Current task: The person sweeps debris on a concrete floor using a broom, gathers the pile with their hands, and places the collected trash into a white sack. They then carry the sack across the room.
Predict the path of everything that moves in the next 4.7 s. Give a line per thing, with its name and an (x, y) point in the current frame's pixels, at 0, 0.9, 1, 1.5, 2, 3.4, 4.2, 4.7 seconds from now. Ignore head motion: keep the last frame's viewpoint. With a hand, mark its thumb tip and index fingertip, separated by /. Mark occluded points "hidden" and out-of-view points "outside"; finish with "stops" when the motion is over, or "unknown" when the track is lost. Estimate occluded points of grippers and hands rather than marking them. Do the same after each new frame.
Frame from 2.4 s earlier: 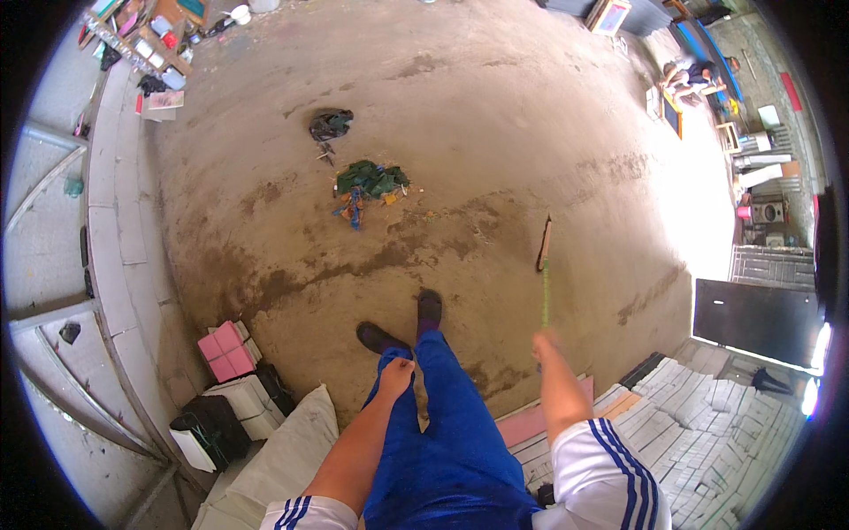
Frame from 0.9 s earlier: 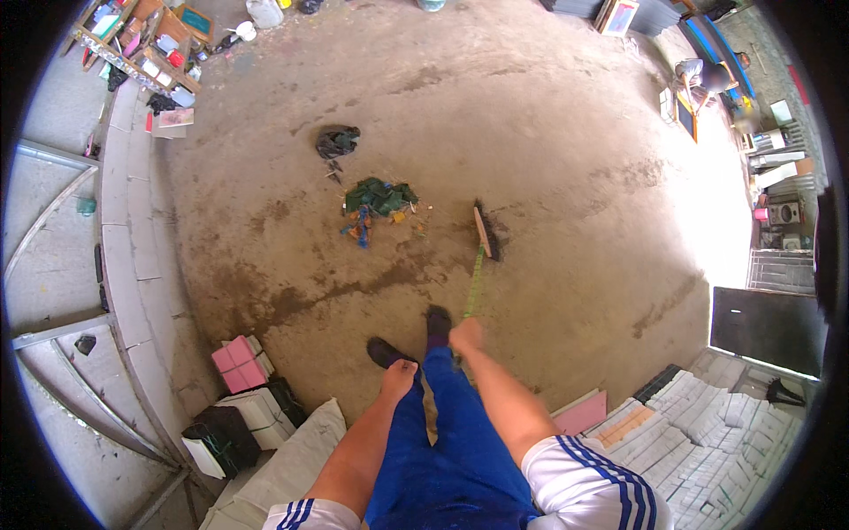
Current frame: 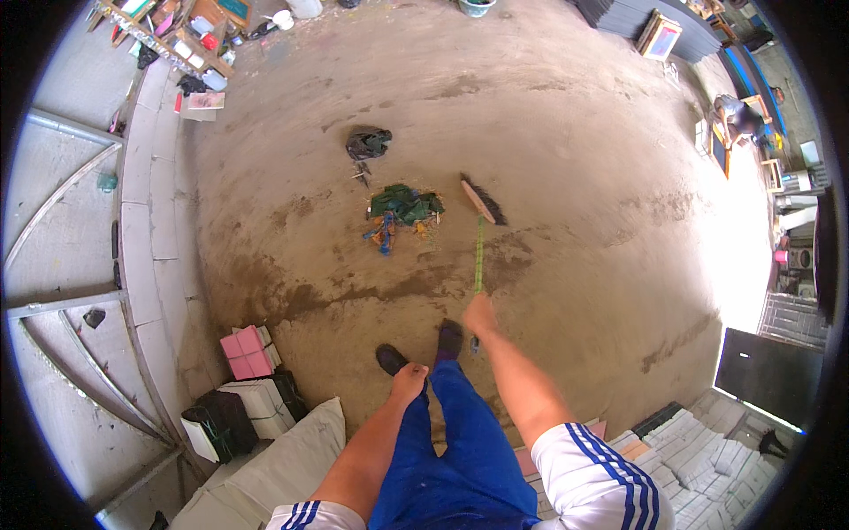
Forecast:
broom with green handle: (480, 238) (412, 228) (393, 208) (346, 163) (374, 122) (399, 137) (402, 135) (393, 131)
black plastic bag: (369, 142) (369, 142) (369, 142) (369, 142) (369, 142) (369, 142) (360, 184) (358, 209)
left hand: (425, 368)/(421, 370) (414, 351)/(412, 354) (409, 344)/(408, 347) (390, 336)/(389, 340) (440, 242)/(437, 253) (375, 171)/(369, 176) (373, 198)/(372, 207) (367, 232)/(362, 243)
right hand: (474, 306)/(476, 303) (465, 295)/(465, 277) (456, 277)/(454, 257) (392, 204)/(391, 191) (444, 173)/(442, 157) (460, 195)/(460, 187) (464, 184)/(461, 172) (463, 173)/(455, 155)

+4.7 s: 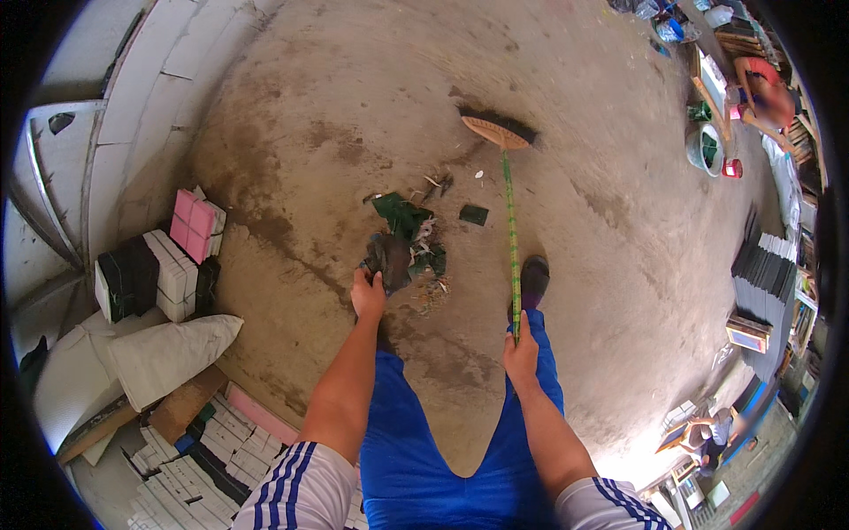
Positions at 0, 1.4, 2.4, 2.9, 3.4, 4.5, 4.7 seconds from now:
broom with green handle: (511, 205) (424, 253) (430, 275) (472, 278) (497, 300) (515, 357) (531, 374)
black plastic bag: (389, 260) (379, 308) (393, 330) (387, 320) (395, 320) (388, 330) (383, 332)
pile of mixed debris: (411, 233) (401, 239) (406, 253) stops
left hand: (378, 272)/(365, 272) (382, 327)/(370, 319) (386, 333)/(374, 333) (389, 333)/(371, 326) (397, 333)/(381, 325) (382, 343)/(371, 331) (378, 344)/(367, 334)
right hand: (512, 335)/(527, 311) (467, 353)/(478, 331) (481, 363)/(487, 348) (507, 379)/(515, 361) (515, 405)/(524, 389) (482, 441)/(495, 430) (488, 430)/(499, 424)

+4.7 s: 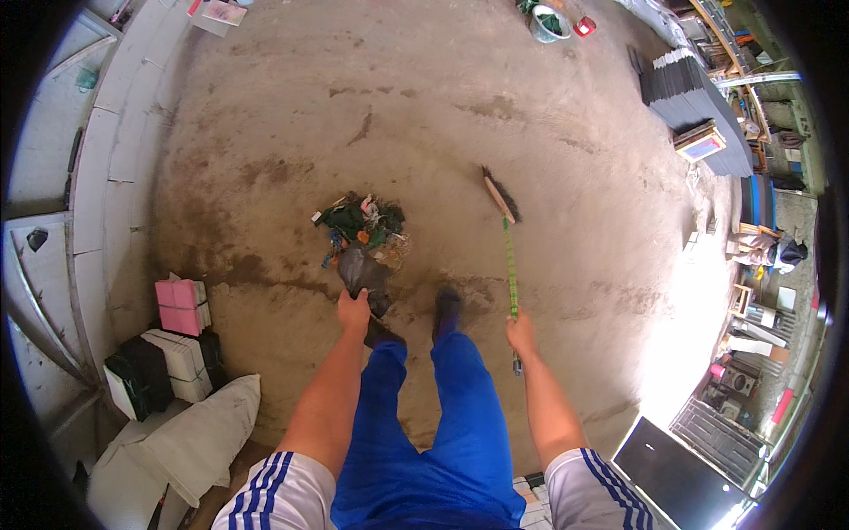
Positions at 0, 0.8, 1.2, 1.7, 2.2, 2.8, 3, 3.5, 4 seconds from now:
broom with green handle: (509, 249) (423, 289) (441, 298) (376, 309) (434, 350) (380, 315) (396, 307) (376, 340) (401, 296)
black plastic bag: (363, 274) (350, 288) (340, 281) (326, 286) (333, 291) (329, 280) (326, 285) (324, 311) (337, 323)
left hand: (366, 291)/(355, 291) (351, 308)/(338, 300) (327, 307)/(318, 296) (311, 307)/(303, 295) (318, 312)/(317, 306) (315, 305)/(312, 301) (315, 310)/(313, 305) (325, 334)/(320, 327) (340, 345)/(334, 339)
right hand: (509, 320)/(517, 312) (445, 373)/(451, 359) (432, 398)/(445, 384) (353, 375)/(356, 368) (397, 408)/(403, 401) (359, 384)/(365, 377) (410, 414)/(418, 403) (462, 367)/(466, 365) (487, 317)/(483, 304)

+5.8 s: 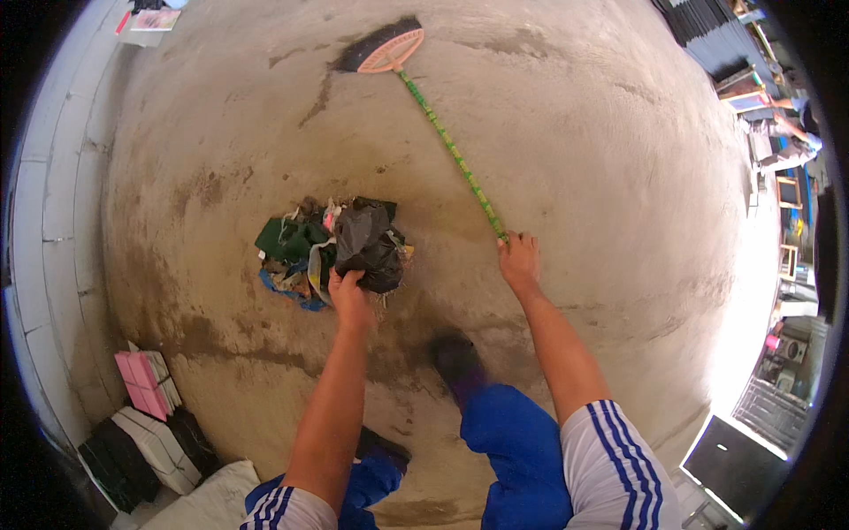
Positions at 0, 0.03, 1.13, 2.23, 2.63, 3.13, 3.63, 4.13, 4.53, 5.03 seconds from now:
broom with green handle: (435, 122) (443, 124) (214, 423) stops
black plastic bag: (367, 242) (372, 241) (229, 297) (172, 341) (172, 432) (177, 461) (157, 470) (180, 455) (194, 415) (198, 396)
large white woven sack: (219, 498) (219, 498) (219, 498) (219, 498) (219, 498) (197, 489) (189, 497) (190, 480) (193, 439) (183, 427)
left hand: (356, 268)/(350, 254) (359, 264)/(353, 249) (191, 302)/(202, 290) (175, 368)/(175, 355) (156, 498)/(151, 509) outside (184, 501)/(185, 505) (210, 497)/(196, 501) (231, 512)/(233, 506) (194, 505)/(196, 497)
right hand: (502, 242)/(511, 233) (503, 238)/(513, 226) (390, 196)/(394, 194) (181, 350)/(183, 340) (180, 433)/(175, 425) (184, 463)/(180, 454) (166, 476)/(156, 467) (177, 454)/(173, 452) (190, 412)/(183, 410) (198, 396)/(188, 390)

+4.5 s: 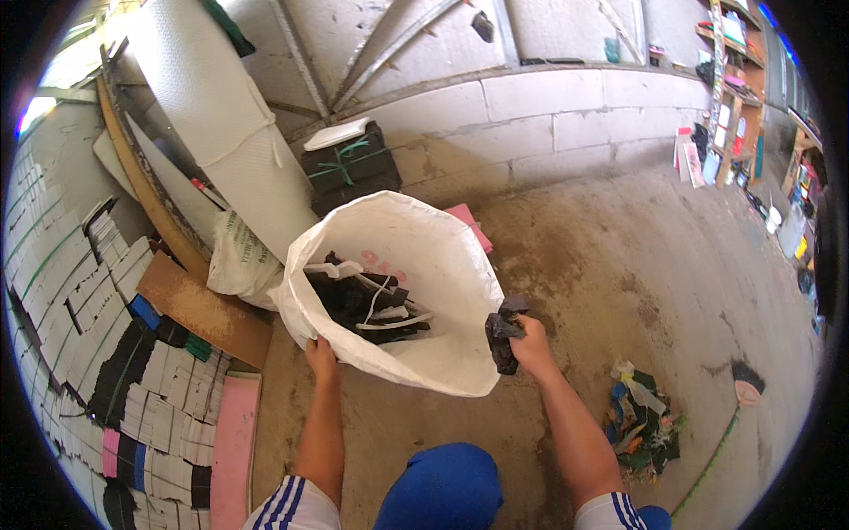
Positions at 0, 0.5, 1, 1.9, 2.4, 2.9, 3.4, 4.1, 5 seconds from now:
black plastic bag: (504, 335) (545, 348) (556, 385) (645, 389) (637, 397) (642, 406) (625, 407) (547, 442) (548, 431)
large white woven sack: (391, 294) (430, 294) (475, 342) (490, 338) stops
pile of mixed debris: (642, 421) (642, 421) (642, 421) (642, 421) (642, 421) (642, 421) (642, 421) (642, 421) (656, 439)
bunch of blue and green scraps: hidden hidden hidden hidden hidden hidden hidden (627, 404) (618, 430)
left hand: (321, 331)/(322, 332) (331, 283)/(339, 289) (415, 300)/(416, 308) (637, 370)/(627, 379) (632, 364)/(634, 371) (624, 375)/(628, 378) (603, 378)/(608, 382) (548, 438)/(544, 419) (616, 417)/(616, 404)
right hand: (510, 332)/(506, 322) (543, 349)/(541, 335) (557, 386)/(556, 384) (632, 410)/(647, 386) (632, 403)/(635, 396) (651, 396)/(652, 398) (641, 404)/(643, 393) (632, 412)/(651, 388) (624, 437)/(624, 418)

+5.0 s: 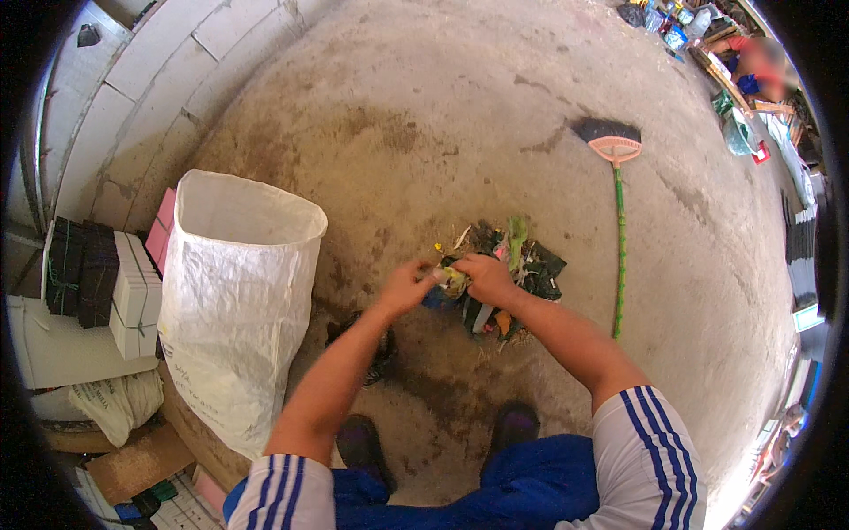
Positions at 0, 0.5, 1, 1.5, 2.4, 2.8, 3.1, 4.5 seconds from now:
large white woven sack: (239, 305) (236, 296) (277, 339) (275, 345) (279, 358) (283, 352) (283, 355) (276, 358)
bunch of blue and green scraps: (458, 285) (475, 235) (422, 220) (382, 221) (342, 310) (330, 341) stops
left hand: (437, 278)/(430, 260) (358, 289)/(354, 293) (404, 397)/(400, 387) (360, 415)/(358, 409) (347, 459)/(346, 458) (360, 435)/(359, 434) stops
right hand: (472, 287)/(455, 267) (487, 232)/(486, 216) (431, 221)/(429, 202) (379, 225)/(379, 207) (320, 379)/(301, 326) (350, 321)/(315, 307) (361, 324)/(326, 310) (405, 295)/(400, 290)

